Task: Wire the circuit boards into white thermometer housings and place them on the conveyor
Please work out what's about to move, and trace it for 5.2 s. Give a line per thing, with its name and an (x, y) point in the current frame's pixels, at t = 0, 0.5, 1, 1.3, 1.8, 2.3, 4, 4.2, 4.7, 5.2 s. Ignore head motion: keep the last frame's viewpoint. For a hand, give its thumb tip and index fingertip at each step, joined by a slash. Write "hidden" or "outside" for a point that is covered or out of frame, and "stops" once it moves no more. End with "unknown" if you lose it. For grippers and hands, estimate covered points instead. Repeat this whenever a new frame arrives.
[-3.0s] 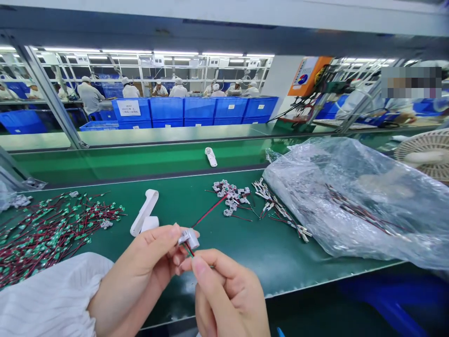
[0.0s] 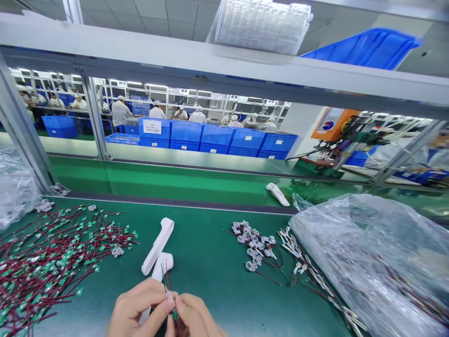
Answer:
white thermometer housing: (157, 245) (157, 245) (154, 240) (155, 235) (162, 223) (164, 218) hidden (213, 185) (263, 185) (263, 185)
gray holder with wired circuit board: hidden hidden (131, 239) (159, 223) (166, 218) (166, 219) hidden hidden hidden hidden
gray holder with wired circuit board: hidden hidden hidden hidden hidden hidden hidden hidden (242, 232) (228, 230)

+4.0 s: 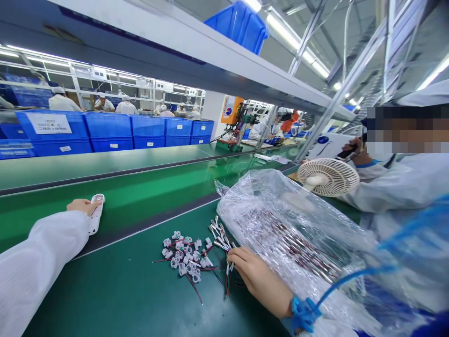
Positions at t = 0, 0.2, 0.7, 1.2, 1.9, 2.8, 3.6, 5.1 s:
white thermometer housing: hidden (101, 211) (152, 206) stops
gray holder with wired circuit board: hidden hidden (168, 247) (152, 254) (121, 279) (133, 317) outside outside
metal sensor probe with wires: hidden (225, 262) (228, 258) (223, 272) hidden hidden outside outside
right hand: (235, 261)/(224, 267) (232, 257)/(223, 264) (236, 259)/(228, 259) (228, 270)/(222, 275) (162, 282)/(153, 276) (139, 336)/outside outside outside

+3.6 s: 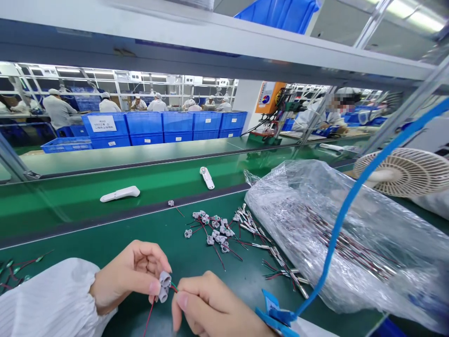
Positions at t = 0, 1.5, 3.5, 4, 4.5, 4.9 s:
white thermometer housing: (120, 194) (120, 194) (184, 171) (139, 227) (142, 224) (144, 220)
gray holder with wired circuit board: (163, 286) (178, 310) (118, 220) (144, 223) (155, 219) (157, 220)
metal sensor probe with wires: (177, 291) (201, 304) hidden hidden hidden hidden
left hand: (165, 286)/(168, 272) (177, 322)/(181, 299) (120, 213)/(120, 223) (145, 217)/(146, 224) (153, 217)/(158, 220) (156, 217)/(159, 223)
right hand: (180, 290)/(171, 330) (184, 300)/(189, 309) (193, 164)/(193, 165) (154, 211)/(151, 220) (162, 233)/(149, 222) (159, 231)/(151, 225)

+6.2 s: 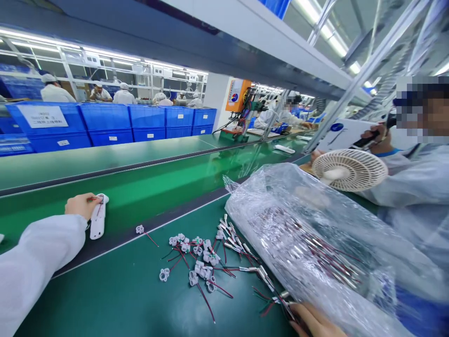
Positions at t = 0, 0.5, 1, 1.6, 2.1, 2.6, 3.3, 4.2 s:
white thermometer housing: (98, 216) (117, 208) stops
gray holder with wired circuit board: (140, 229) (140, 229) (149, 254) outside outside outside outside outside
left hand: (102, 196)/(97, 200) (127, 220)/(129, 214) (150, 256)/(159, 248) outside unknown

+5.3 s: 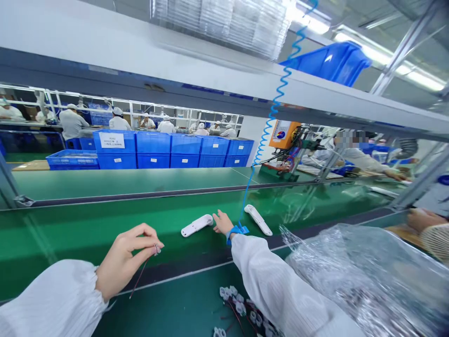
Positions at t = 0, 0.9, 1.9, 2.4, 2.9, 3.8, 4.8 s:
white thermometer housing: (197, 225) (160, 328) (156, 336) (159, 250) (162, 235) (261, 271) (261, 271)
gray holder with wired circuit board: (156, 249) (170, 295) hidden hidden hidden hidden hidden
left hand: (158, 243)/(165, 254) (170, 288)/(177, 298) (169, 297)/(169, 311) (158, 229)/(155, 232) (159, 217)/(157, 217) (193, 308)/(196, 309) outside
right hand: (213, 207)/(209, 207) (170, 283)/(166, 295) (168, 321)/(164, 304) (330, 327)/(319, 321) outside outside outside

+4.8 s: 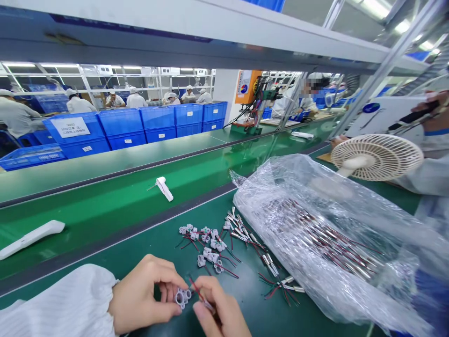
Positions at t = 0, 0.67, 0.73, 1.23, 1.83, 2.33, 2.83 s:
gray holder with wired circuit board: (182, 298) (163, 325) (154, 331) outside outside outside outside
metal sensor probe with wires: (207, 303) (193, 311) (194, 314) (183, 336) outside outside hidden
left hand: (178, 307)/(189, 302) outside/(177, 308) outside/(170, 312) outside outside outside outside
right hand: (192, 300)/(188, 298) (188, 308)/(176, 323) (189, 314)/(173, 321) unknown

